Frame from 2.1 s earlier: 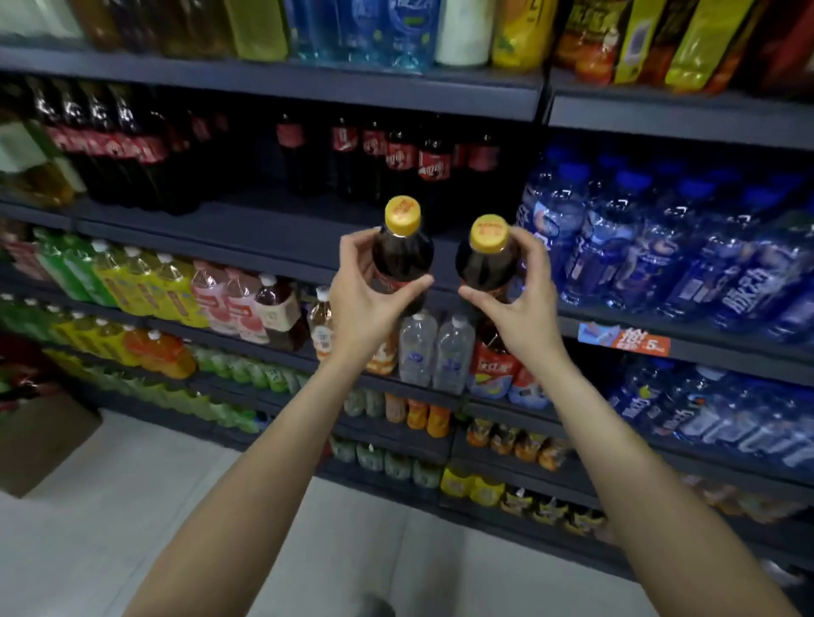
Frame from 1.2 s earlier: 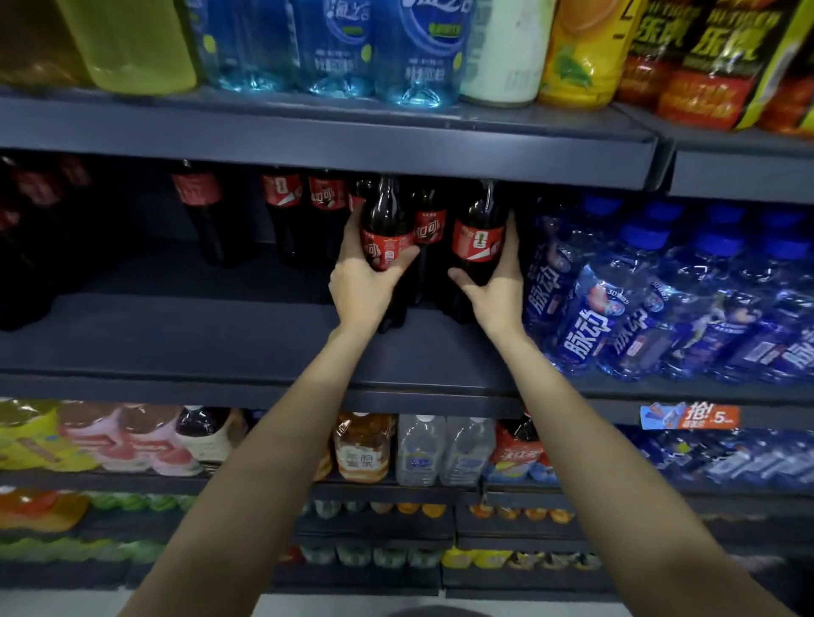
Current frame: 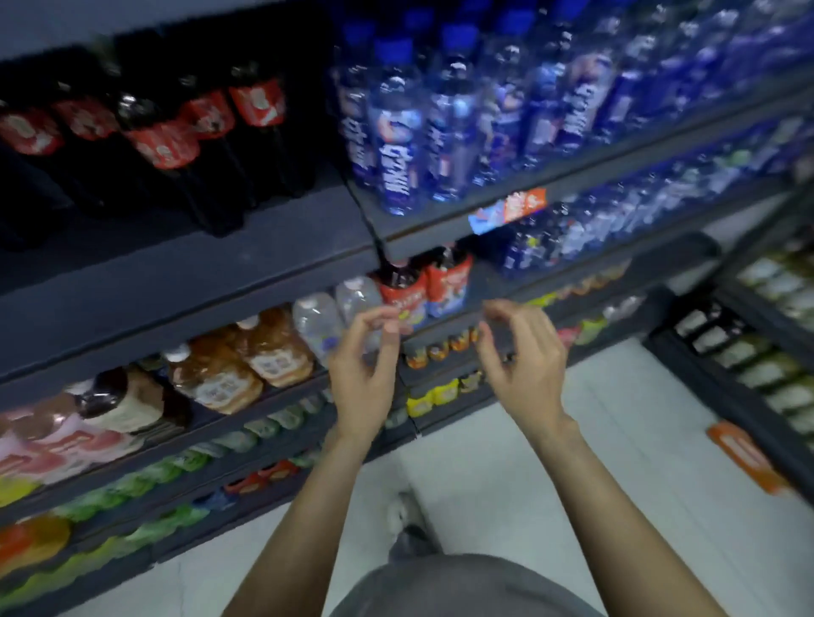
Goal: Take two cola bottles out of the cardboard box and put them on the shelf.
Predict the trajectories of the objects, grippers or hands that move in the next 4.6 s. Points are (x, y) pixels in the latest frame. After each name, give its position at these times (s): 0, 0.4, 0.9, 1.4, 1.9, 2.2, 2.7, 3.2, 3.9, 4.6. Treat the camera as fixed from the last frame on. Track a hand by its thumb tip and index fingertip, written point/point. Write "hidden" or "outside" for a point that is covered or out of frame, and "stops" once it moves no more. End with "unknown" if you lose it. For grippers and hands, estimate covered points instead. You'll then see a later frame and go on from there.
left hand: (392, 317)/(401, 313) (650, 545)/(659, 541) outside outside outside outside outside outside outside outside
right hand: (489, 318)/(488, 309) outside/(795, 606) outside outside outside outside outside unknown

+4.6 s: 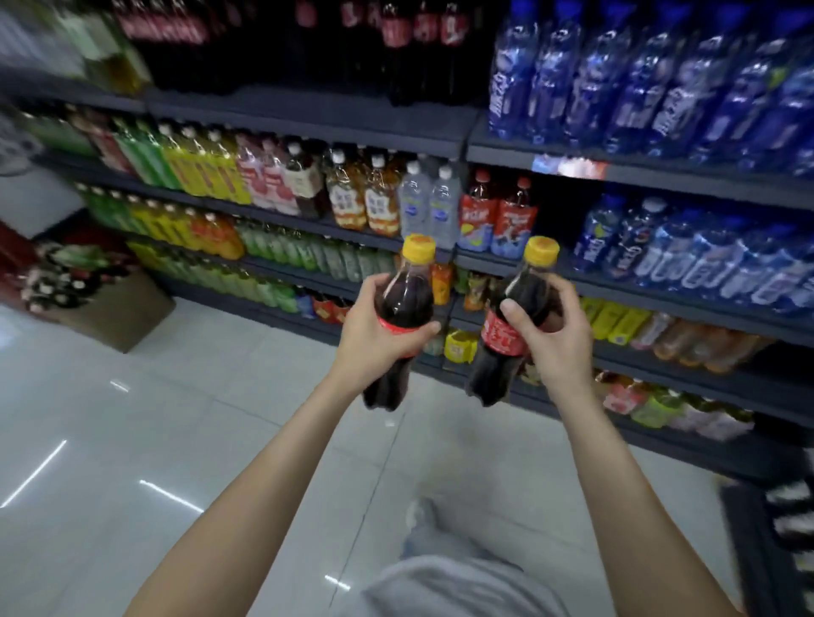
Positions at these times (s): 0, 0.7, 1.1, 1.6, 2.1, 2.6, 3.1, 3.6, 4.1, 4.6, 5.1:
yellow-capped cola bottle: (401, 324) (399, 40) (417, 40) (420, 44) stops
yellow-capped cola bottle: (511, 324) (440, 39) (456, 41) (460, 43) (461, 41) (467, 38) stops
left hand: (439, 330)/(404, 283) (421, 43)/(396, 18) (438, 31)/(410, 15) (427, 77)/(405, 19) (424, 76)/(408, 27) (421, 91)/(426, 80) (502, 343)/(508, 344) outside outside outside outside
right hand: (501, 303)/(525, 277) (426, 39)/(456, 5) (441, 25)/(477, 7) (455, 67)/(486, 3) (451, 73)/(485, 22) (457, 96)/(468, 87) (524, 403)/(549, 398) outside unknown

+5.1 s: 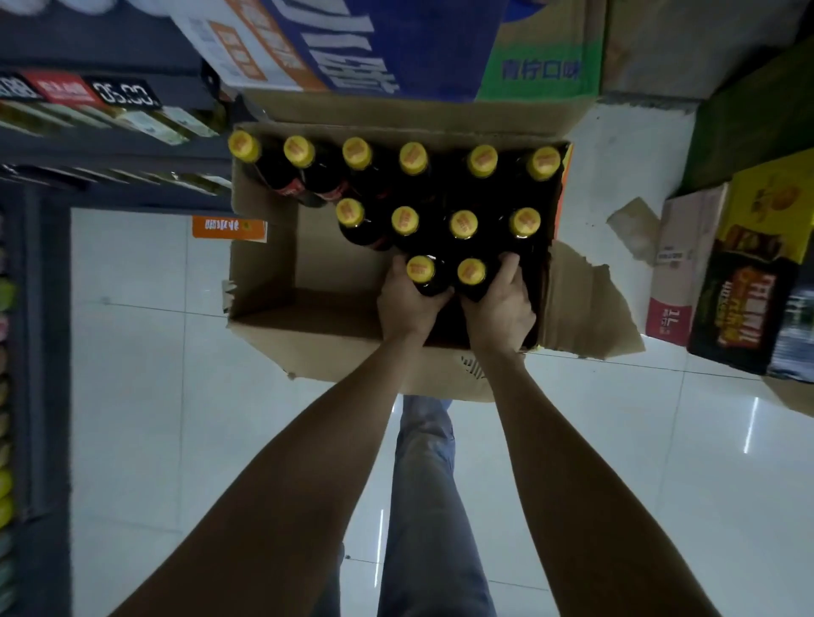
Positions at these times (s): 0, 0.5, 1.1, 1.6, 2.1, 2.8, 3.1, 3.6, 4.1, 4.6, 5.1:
yellow-capped cola bottle: (426, 276) (299, 351) outside outside outside outside outside outside outside stops
yellow-capped cola bottle: (474, 279) (426, 364) outside outside outside outside outside outside outside stops
left hand: (453, 287)/(415, 260) (342, 379)/(284, 334) outside outside outside outside outside outside outside outside outside/(19, 588)
right hand: (462, 284)/(504, 260) (386, 379)/(471, 309) outside outside outside outside outside outside outside outside outside

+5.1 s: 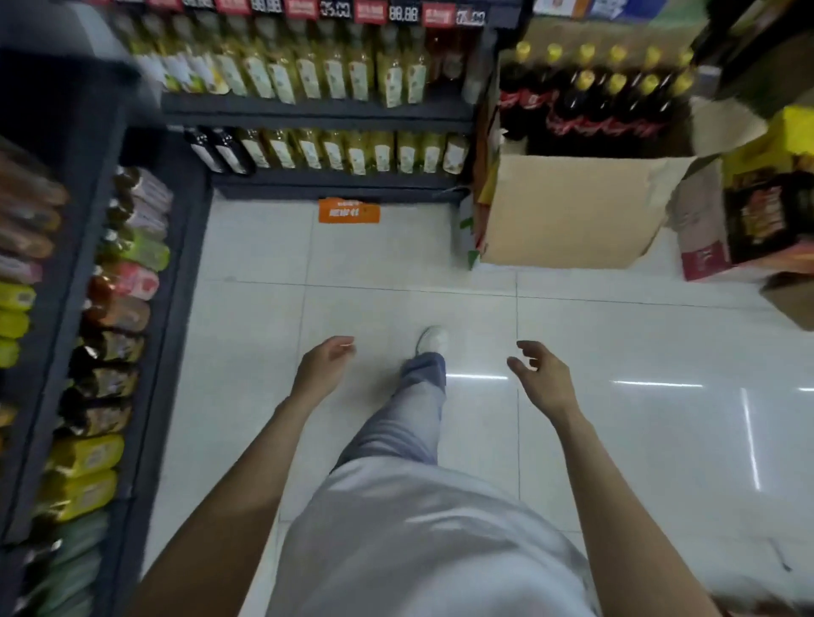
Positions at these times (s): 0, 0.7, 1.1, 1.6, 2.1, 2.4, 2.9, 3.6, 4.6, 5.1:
yellow-capped cola bottle: (568, 112) (568, 112) (560, 113) (570, 101) (564, 51) (425, 281) outside hidden hidden hidden
yellow-capped cola bottle: (600, 115) (600, 115) (596, 110) (626, 81) (625, 29) (486, 184) outside hidden hidden hidden
left hand: (355, 348)/(356, 341) (560, 123)/(548, 119) (565, 135)/(538, 117) (583, 115)/(554, 99) (591, 49)/(518, 63) (435, 265)/(376, 280) outside unknown
right hand: (510, 358)/(516, 344) (629, 124)/(635, 103) (590, 124)/(602, 95) (609, 98)/(630, 67) (612, 42)/(599, 16) (451, 176)/(433, 161) outside unknown

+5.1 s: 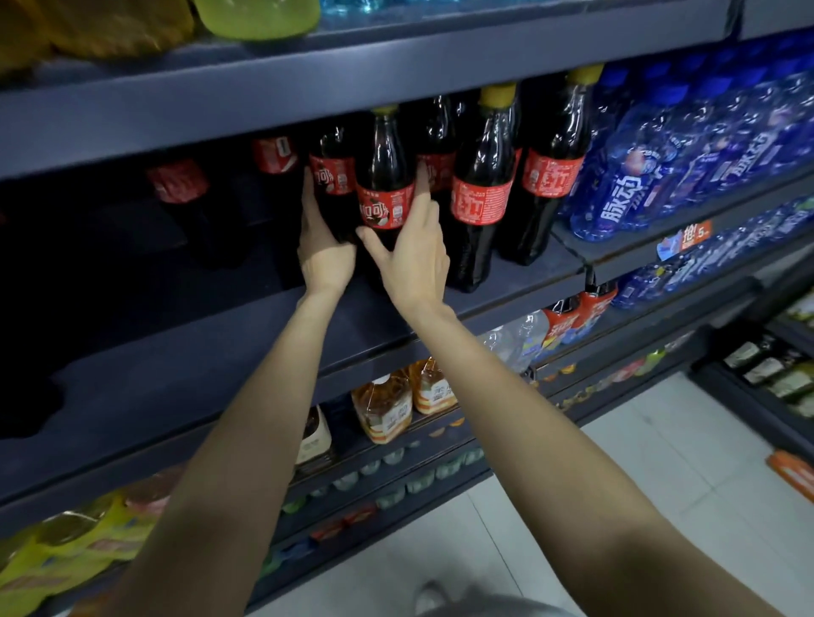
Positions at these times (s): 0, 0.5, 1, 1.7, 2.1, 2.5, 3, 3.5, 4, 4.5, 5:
yellow-capped cola bottle: (384, 204) (384, 197) (406, 200) stops
left hand: (352, 227)/(306, 172) (348, 243)/(327, 212) (599, 425)/(589, 426) outside outside outside outside outside outside outside outside
right hand: (363, 227)/(415, 182) (381, 262)/(420, 200) (650, 448)/(662, 436) outside outside outside outside outside outside outside outside

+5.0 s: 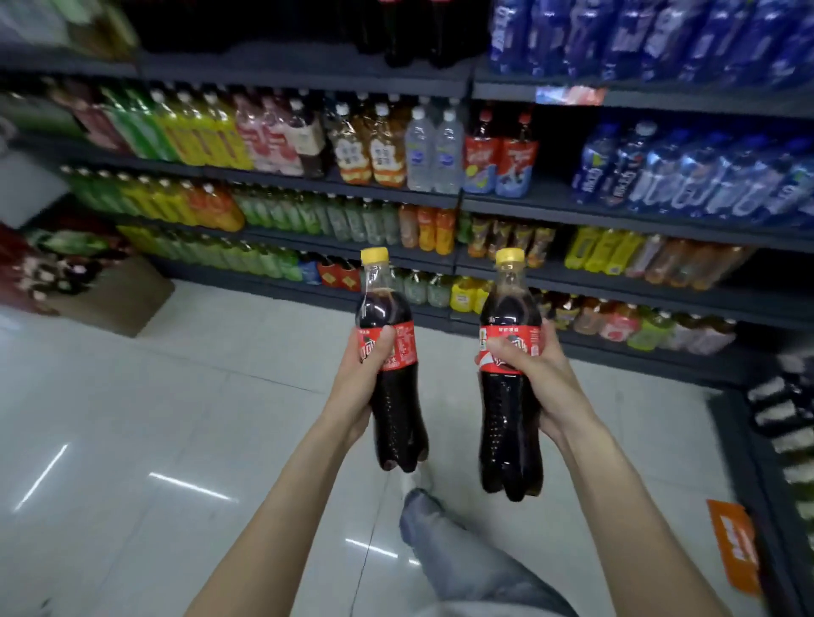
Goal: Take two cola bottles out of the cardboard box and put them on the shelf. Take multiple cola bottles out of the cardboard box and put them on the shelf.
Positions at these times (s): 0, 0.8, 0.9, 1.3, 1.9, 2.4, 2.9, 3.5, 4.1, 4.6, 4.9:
yellow-capped cola bottle: (390, 360) outside outside outside outside outside hidden hidden hidden hidden hidden
yellow-capped cola bottle: (510, 374) outside outside outside outside outside hidden hidden hidden hidden hidden
left hand: (401, 329)/(396, 324) (297, 19)/outside (303, 2)/outside outside (344, 9)/outside (310, 23)/(313, 16) (460, 294)/(474, 290) (726, 539)/(737, 547) outside outside outside
right hand: (479, 344)/(502, 318) (317, 10)/outside outside outside (336, 8)/outside (373, 46)/(380, 38) (487, 353)/(508, 350) outside outside outside outside

